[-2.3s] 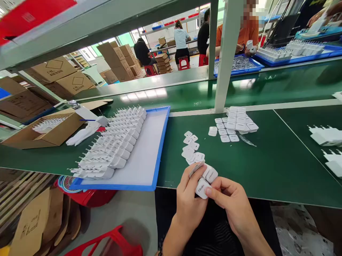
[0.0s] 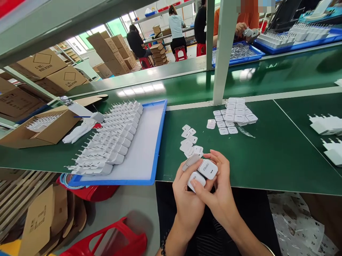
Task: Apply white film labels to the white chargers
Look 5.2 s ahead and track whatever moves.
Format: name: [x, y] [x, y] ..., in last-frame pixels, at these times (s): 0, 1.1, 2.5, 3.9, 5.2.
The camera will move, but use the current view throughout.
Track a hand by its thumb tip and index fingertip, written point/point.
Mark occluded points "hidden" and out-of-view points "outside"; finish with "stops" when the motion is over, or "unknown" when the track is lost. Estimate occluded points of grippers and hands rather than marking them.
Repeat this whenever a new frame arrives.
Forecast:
pair of white chargers: [203, 175] hidden [138, 145] stops
pair of white chargers: [334, 152] hidden [261, 158] [214, 183] [222, 186]
small stack of white film labels: [191, 161] [149, 142] [213, 161] [206, 161] [210, 167]
white film label: hidden hidden hidden [235, 162] [223, 180]
left hand: [212, 174]/[203, 162] [144, 152]/[152, 148] [213, 173]/[214, 162] [219, 191]/[224, 171] [215, 182]/[223, 168]
right hand: [193, 180]/[209, 153] [214, 163]/[204, 157] [246, 162]/[261, 153] [240, 158]/[236, 161] [230, 178]/[236, 192]

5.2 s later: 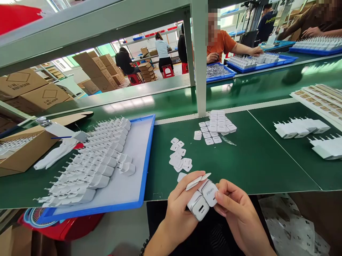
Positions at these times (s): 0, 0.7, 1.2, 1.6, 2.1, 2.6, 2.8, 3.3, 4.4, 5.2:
pair of white chargers: [204, 200] [205, 206] [207, 206] [208, 207] [207, 207] [205, 205] [204, 207] [207, 205] [206, 200] [207, 195]
small stack of white film labels: [198, 181] [200, 186] [201, 186] [202, 187] [202, 187] [201, 184] [201, 185] [202, 184] [202, 185] [199, 181]
white film label: [211, 193] [212, 199] [214, 199] [214, 199] [214, 200] [212, 198] [212, 203] [215, 200] hidden [212, 185]
white film label: hidden hidden hidden hidden hidden hidden hidden hidden [215, 186] [210, 204]
left hand: [204, 196]/[208, 181] [204, 201]/[210, 186] [206, 203]/[211, 187] [207, 203]/[213, 187] [210, 206]/[214, 187] [219, 216]/[214, 188] [221, 221]/[217, 190] [224, 215]/[221, 188] [203, 195]/[212, 184] [209, 194]/[210, 177]
right hand: [216, 190]/[223, 204] [216, 193]/[227, 208] [219, 194]/[229, 208] [218, 193]/[229, 208] [215, 194]/[228, 209] [212, 193]/[232, 212] [215, 194]/[226, 206] [214, 191]/[226, 207] [219, 182]/[223, 193] [215, 199]/[219, 215]

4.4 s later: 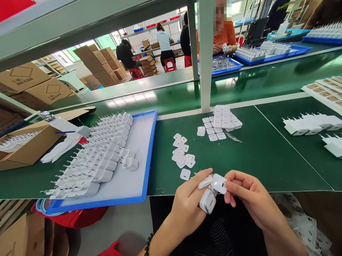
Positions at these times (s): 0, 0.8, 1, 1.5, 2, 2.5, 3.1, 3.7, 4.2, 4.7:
pair of white chargers: [209, 197] [211, 192] [212, 193] [212, 194] [213, 194] [213, 193] [213, 193] [213, 194] [219, 200] [215, 200]
white film label: hidden [216, 182] [217, 184] [218, 185] [219, 184] [219, 184] [219, 184] [220, 189] [228, 196] [223, 195]
white film label: [219, 183] [214, 201] [211, 201] [213, 202] [214, 201] [213, 200] [212, 200] [207, 199] [210, 205] [208, 204]
left hand: [206, 191]/[216, 182] [212, 191]/[215, 174] [214, 192]/[216, 176] [214, 191]/[217, 176] [215, 192]/[219, 177] [213, 191]/[219, 177] [213, 191]/[219, 177] [224, 198]/[221, 178] [230, 202]/[230, 183] [227, 206]/[225, 183]
right hand: [223, 180]/[227, 191] [220, 197]/[223, 213] [218, 199]/[225, 214] [220, 197]/[228, 216] [218, 195]/[229, 216] [218, 194]/[227, 214] [218, 196]/[225, 215] [219, 197]/[228, 212] [211, 193]/[214, 174] [205, 211]/[209, 173]

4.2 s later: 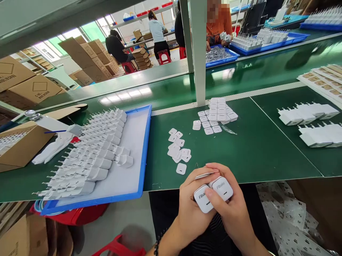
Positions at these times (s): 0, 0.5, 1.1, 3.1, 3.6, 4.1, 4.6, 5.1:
pair of white chargers: [213, 193] [209, 193] [213, 196] hidden hidden hidden [110, 177] [110, 177]
pair of white chargers: [310, 137] [310, 137] [310, 137] [310, 137] [314, 128] [259, 145] [203, 183] [174, 185]
small stack of white film labels: [204, 175] [201, 174] [205, 178] hidden hidden [197, 162] [200, 172] [168, 170]
right hand: [205, 187]/[208, 168] [199, 205]/[204, 167] [210, 190]/[209, 172] [299, 132]/[334, 135] [295, 131]/[336, 129] [252, 153]/[267, 148] [203, 192]/[204, 180] [191, 170]/[189, 170]

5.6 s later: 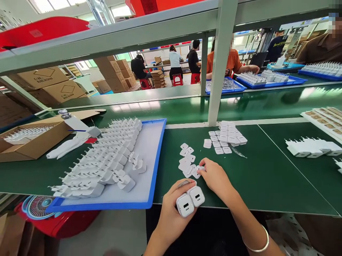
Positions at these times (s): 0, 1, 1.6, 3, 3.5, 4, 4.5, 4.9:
pair of white chargers: [190, 201] [198, 198] [203, 201] [204, 205] [207, 211] [211, 217] [204, 201] [207, 200]
small stack of white film labels: [183, 184] [187, 183] [190, 186] [195, 187] [199, 189] [204, 190] [197, 182] [200, 183]
white film label: [199, 170] [218, 194] [212, 195] [212, 197] [214, 205] [219, 214] [211, 195] [214, 192]
white film label: hidden hidden hidden hidden hidden [213, 186] [224, 196] [209, 208]
left hand: [197, 201]/[198, 185] [197, 195]/[199, 179] [199, 197]/[204, 181] [212, 205]/[209, 186] [218, 215]/[217, 194] [222, 227]/[221, 203] [207, 201]/[208, 185] [206, 198]/[210, 183]
right hand: [202, 170]/[200, 169] [219, 195]/[220, 210] [213, 194]/[221, 210] [209, 192]/[225, 205] [209, 197]/[222, 205] [210, 180]/[205, 183] [225, 194]/[221, 188] [212, 203]/[216, 221]

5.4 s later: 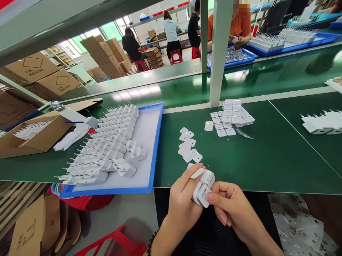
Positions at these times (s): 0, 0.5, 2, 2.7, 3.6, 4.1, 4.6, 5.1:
pair of white chargers: [203, 187] [204, 188] [205, 185] [209, 186] [209, 198] [208, 191] [143, 122] [143, 121]
small stack of white film labels: [198, 173] [199, 174] [201, 168] [202, 170] [204, 179] [201, 171] hidden hidden
white film label: [210, 179] [210, 180] [212, 178] [217, 184] [219, 193] [216, 189] hidden hidden
white film label: [204, 195] [203, 195] [202, 190] [202, 189] [202, 203] [200, 193] hidden hidden
left hand: [202, 184]/[208, 171] [202, 185]/[209, 173] [204, 185]/[211, 171] [216, 189]/[218, 174] [213, 196]/[220, 182] [224, 202]/[217, 179] [155, 123]/[156, 123] [163, 127]/[161, 123]
right hand: [203, 193]/[213, 206] [201, 193]/[214, 205] [201, 189]/[219, 206] [207, 179]/[207, 169] [203, 192]/[206, 178] [227, 176]/[219, 164] [225, 164]/[221, 166] [328, 151]/outside

